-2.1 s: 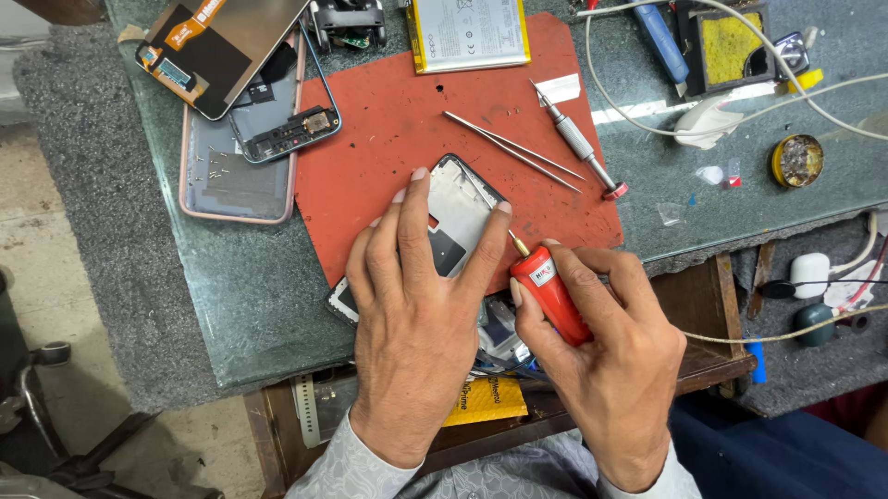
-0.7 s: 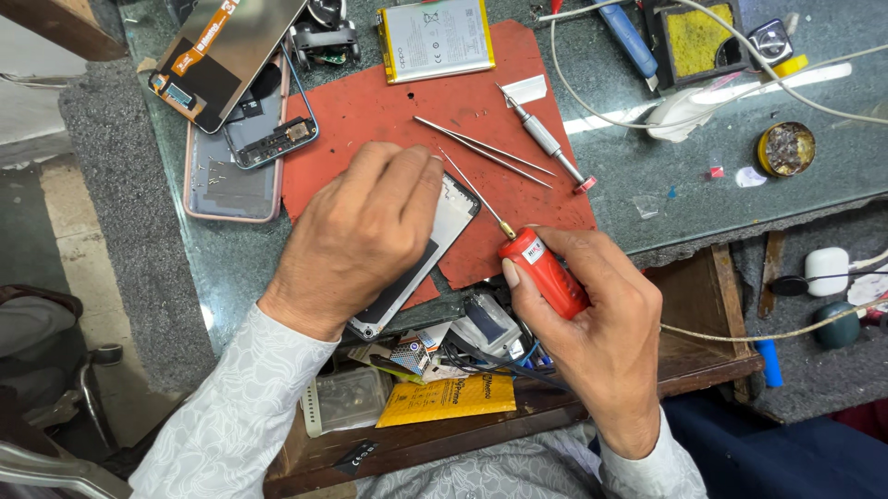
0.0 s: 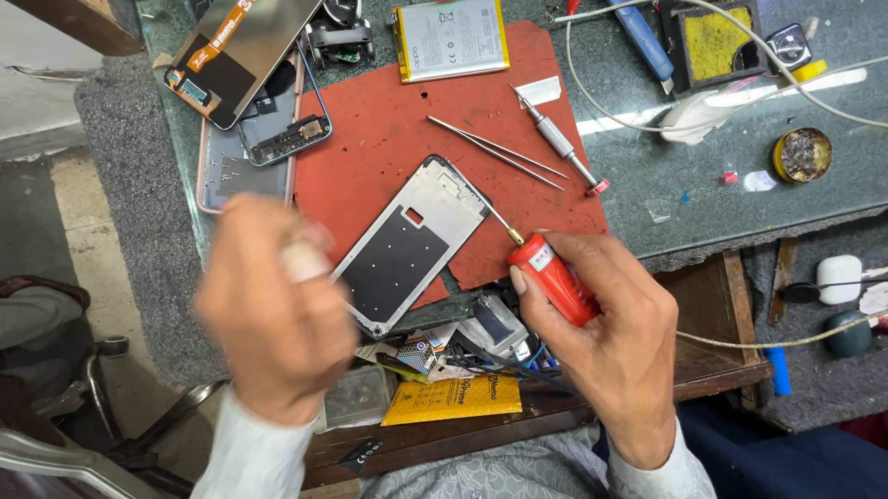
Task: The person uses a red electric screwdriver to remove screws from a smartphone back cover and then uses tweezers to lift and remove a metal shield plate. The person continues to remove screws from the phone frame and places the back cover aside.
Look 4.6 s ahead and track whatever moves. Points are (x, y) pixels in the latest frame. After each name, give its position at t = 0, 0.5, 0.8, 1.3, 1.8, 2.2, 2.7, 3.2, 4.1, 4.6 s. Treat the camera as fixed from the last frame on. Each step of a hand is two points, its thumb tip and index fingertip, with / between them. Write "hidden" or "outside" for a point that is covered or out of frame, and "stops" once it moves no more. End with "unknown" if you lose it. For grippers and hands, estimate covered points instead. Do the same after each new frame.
red electric screwdriver: (552, 276) (528, 275) (528, 277) (531, 276) (530, 282) (529, 280) (524, 278) stops
left hand: (305, 247)/(304, 243) (160, 353)/(141, 328) (384, 307)/(338, 264) (420, 313)/(371, 256) stops
right hand: (522, 275)/(546, 238) (502, 276)/(523, 234) (499, 277)/(524, 234) (501, 276)/(527, 229) (501, 283)/(530, 237) (501, 284)/(529, 235) (496, 279)/(524, 231) (494, 281)/(530, 231) stops

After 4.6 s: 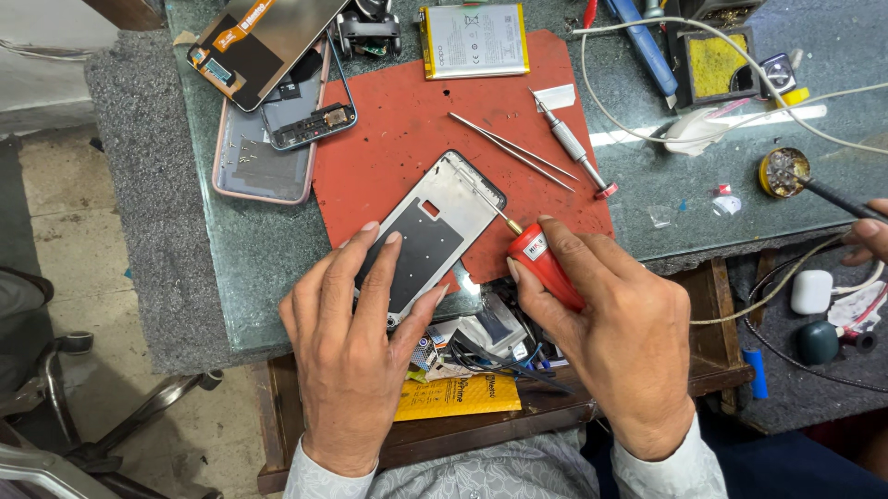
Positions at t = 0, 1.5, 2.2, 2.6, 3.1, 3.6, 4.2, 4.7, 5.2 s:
red electric screwdriver: (544, 265) (551, 268) (566, 275) (564, 270) stops
left hand: (438, 300)/(392, 245) (440, 301)/(392, 242) (450, 273)/(403, 195) (454, 277)/(415, 165) (459, 271)/(415, 167) (463, 273)/(412, 163) (463, 268)/(413, 170) (464, 267)/(416, 164) (465, 269)/(418, 162)
right hand: (515, 275)/(547, 223) (523, 279)/(545, 230) (543, 279)/(567, 234) (539, 269)/(568, 224) (539, 269)/(565, 224) (536, 268)/(566, 223) (541, 268)/(568, 220) (543, 266)/(573, 221) (545, 266)/(577, 218)

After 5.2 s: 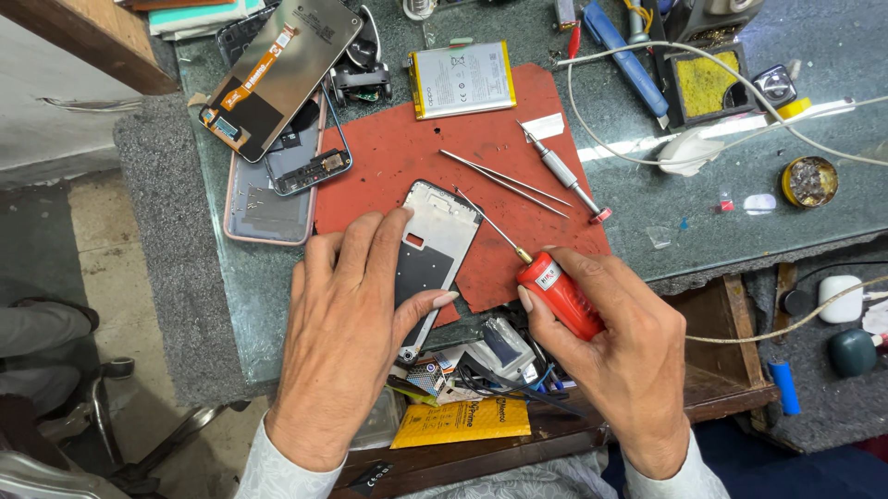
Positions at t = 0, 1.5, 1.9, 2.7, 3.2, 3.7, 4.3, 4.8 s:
red electric screwdriver: (559, 294) (646, 201) stops
metal tweezers: (505, 180) (505, 180) (505, 160) (514, 263) (506, 280) (501, 273) (510, 266) (552, 328)
left hand: (452, 304)/(401, 207) (431, 338)/(385, 237) (398, 298)/(379, 291) (420, 281)/(412, 244) (417, 283)/(403, 243) (419, 281)/(406, 244) (420, 281)/(406, 244) (388, 346)/(389, 323)
right hand: (530, 299)/(558, 251) (550, 223)/(553, 180) (545, 203)/(527, 181) (456, 249)/(463, 232) (462, 252)/(455, 244) (458, 255)/(459, 247) (462, 237)/(474, 236) (500, 330)/(506, 323)

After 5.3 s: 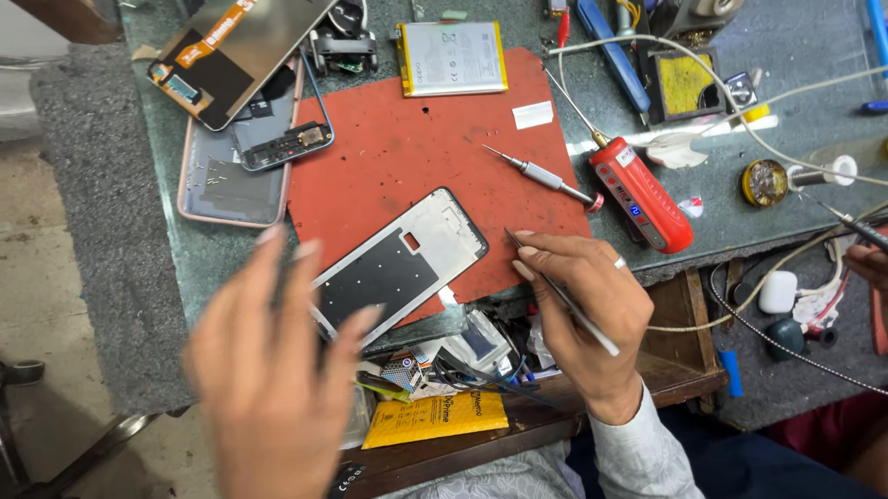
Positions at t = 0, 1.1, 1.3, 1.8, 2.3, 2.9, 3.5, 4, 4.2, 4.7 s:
red electric screwdriver: (640, 193) (640, 193) (640, 193) (668, 188) (631, 185) (586, 280) (399, 460) (373, 488) (427, 482) (528, 316)
silver and black phone frame: (397, 268) (419, 264) (418, 273) stops
metal tweezers: (566, 298) (625, 238) (593, 125) (554, 120) stops
small silver screwdriver with red cap: (544, 176) (544, 176) (544, 176) (544, 176) (540, 206) (533, 208) stops
left hand: (368, 318)/(306, 253) (383, 288)/(297, 216) (361, 310)/(303, 243) (347, 361)/(339, 358) (349, 361)/(332, 331) (348, 358)/(335, 321) (227, 411)/(245, 394) (147, 438)/(186, 435) (135, 437)/(161, 425) (129, 374)/(77, 349)
right hand: (524, 265)/(531, 258) (606, 234)/(633, 215) (601, 173)/(618, 158) (554, 194)/(559, 165) (605, 196)/(633, 156) (573, 326)/(601, 251) outside/(364, 408) outside/(341, 436) outside/(390, 428) (490, 325)/(503, 256)

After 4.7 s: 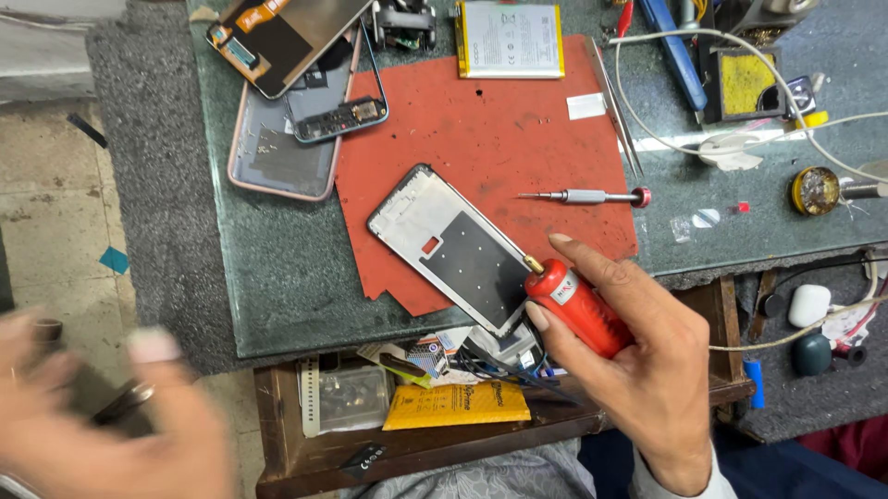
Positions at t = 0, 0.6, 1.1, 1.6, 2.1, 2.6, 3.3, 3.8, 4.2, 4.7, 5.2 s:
red electric screwdriver: (576, 306) (540, 286) (539, 287) (534, 298) (544, 313) (527, 298) (580, 346) (582, 345) (594, 352) (600, 355) (614, 366)
left hand: (195, 328)/(149, 300) (470, 274)/(457, 196) (469, 279)/(458, 201) (470, 280)/(462, 197) (471, 281)/(475, 202) (473, 286)/(477, 202) (499, 303)/(506, 231) (511, 312)/(526, 241) (513, 313)/(533, 244) (511, 311)/(536, 243) (547, 346)/(551, 255)
right hand: (539, 311)/(560, 244) (509, 289)/(532, 229) (507, 289)/(529, 228) (506, 299)/(532, 243) (515, 311)/(546, 255) (501, 298)/(528, 241) (545, 343)/(579, 285) (548, 345)/(581, 285) (560, 351)/(593, 292) (569, 356)/(597, 298) (584, 362)/(610, 305)

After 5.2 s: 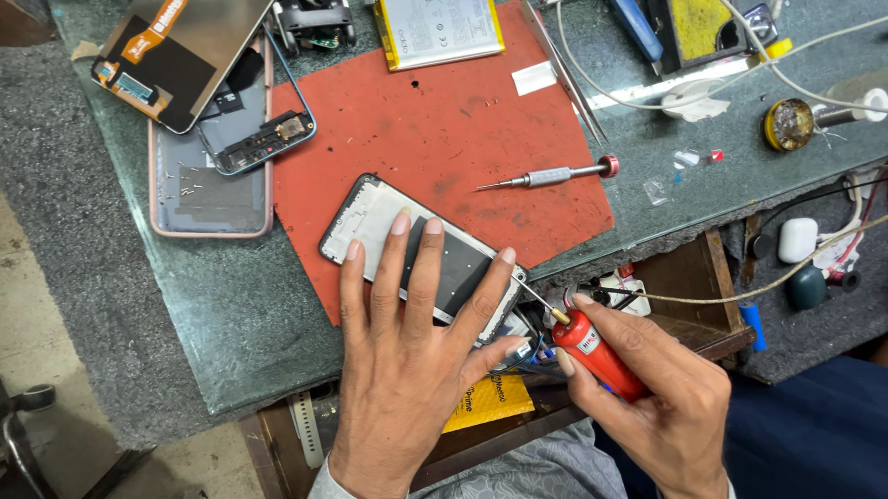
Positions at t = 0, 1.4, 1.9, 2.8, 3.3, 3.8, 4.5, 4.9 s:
red electric screwdriver: (599, 356) (689, 293) (691, 290) (636, 123) (614, 128) stops
silver and black phone frame: (422, 258) (422, 258) (431, 249) (390, 271) stops
left hand: (526, 349)/(512, 255) (463, 327)/(423, 264) (486, 350)/(484, 229) (368, 419)/(338, 438) unknown
right hand: (569, 356)/(585, 294) (658, 277)/(700, 232) (658, 272)/(697, 227) (614, 121)/(653, 58) (648, 141)/(671, 89) (652, 149)/(665, 106) (637, 137)/(650, 98) (628, 140)/(640, 105)

